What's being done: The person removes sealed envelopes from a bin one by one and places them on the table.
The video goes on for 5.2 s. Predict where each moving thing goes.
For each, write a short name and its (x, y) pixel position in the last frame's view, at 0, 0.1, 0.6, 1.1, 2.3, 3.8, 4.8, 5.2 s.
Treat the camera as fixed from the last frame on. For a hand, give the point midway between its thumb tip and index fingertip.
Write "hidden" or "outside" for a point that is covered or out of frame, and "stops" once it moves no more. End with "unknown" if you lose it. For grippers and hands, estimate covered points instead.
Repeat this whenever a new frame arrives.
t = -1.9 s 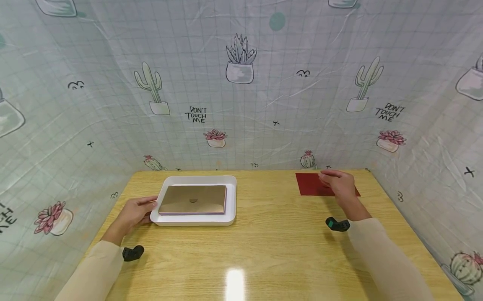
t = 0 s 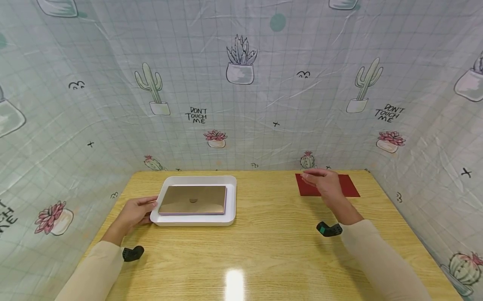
right hand: (302, 173) (302, 173) (297, 174) (292, 176) (279, 182) (266, 188) (255, 191) (250, 193)

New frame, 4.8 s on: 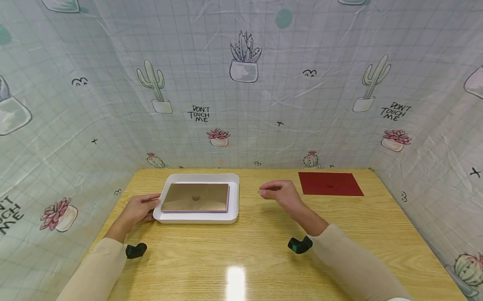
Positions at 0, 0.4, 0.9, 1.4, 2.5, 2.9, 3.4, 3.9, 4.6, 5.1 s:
right hand: (259, 191) (254, 193) (248, 196) (241, 198) (226, 197) (225, 197) (221, 197) (220, 194) stops

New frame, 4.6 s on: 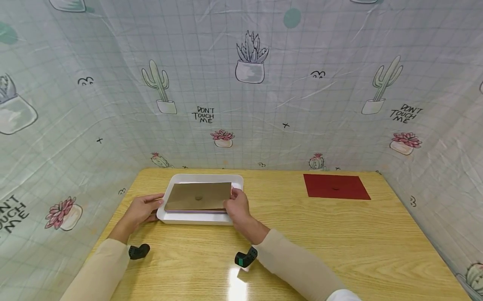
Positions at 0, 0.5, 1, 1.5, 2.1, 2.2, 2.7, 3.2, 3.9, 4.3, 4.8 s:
gold envelope: (198, 196) (198, 194) (197, 194) (196, 193) (198, 192) (198, 192) (199, 191) (202, 190) (207, 190) (210, 190) (214, 190)
right hand: (224, 197) (224, 194) (222, 195) (223, 197) (225, 196) (226, 196) (228, 195) (231, 194) (235, 193) (239, 193) (242, 194)

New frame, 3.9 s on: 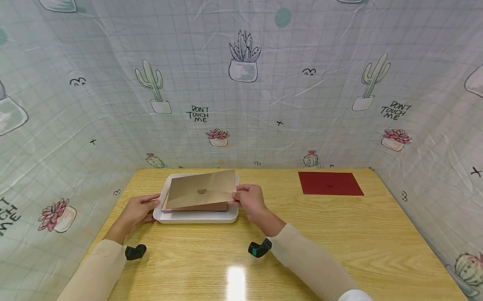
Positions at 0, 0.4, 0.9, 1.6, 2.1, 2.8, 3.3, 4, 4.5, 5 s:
gold envelope: (202, 189) (206, 189) (209, 189) (212, 188) (217, 186) (222, 184) (225, 183) (230, 182) (234, 181) (237, 180)
right hand: (231, 192) (234, 192) (238, 192) (242, 191) (246, 189) (252, 187) (255, 186) (259, 186) (263, 185) (266, 185)

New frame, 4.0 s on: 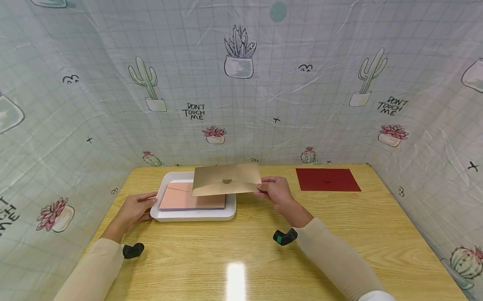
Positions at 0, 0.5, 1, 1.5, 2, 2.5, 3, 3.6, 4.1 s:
gold envelope: (227, 180) (231, 178) (234, 178) (237, 177) (240, 177) (245, 177) (250, 177) (255, 176) (262, 175)
right hand: (257, 183) (261, 182) (264, 182) (266, 182) (270, 181) (275, 181) (280, 180) (285, 180) (291, 179)

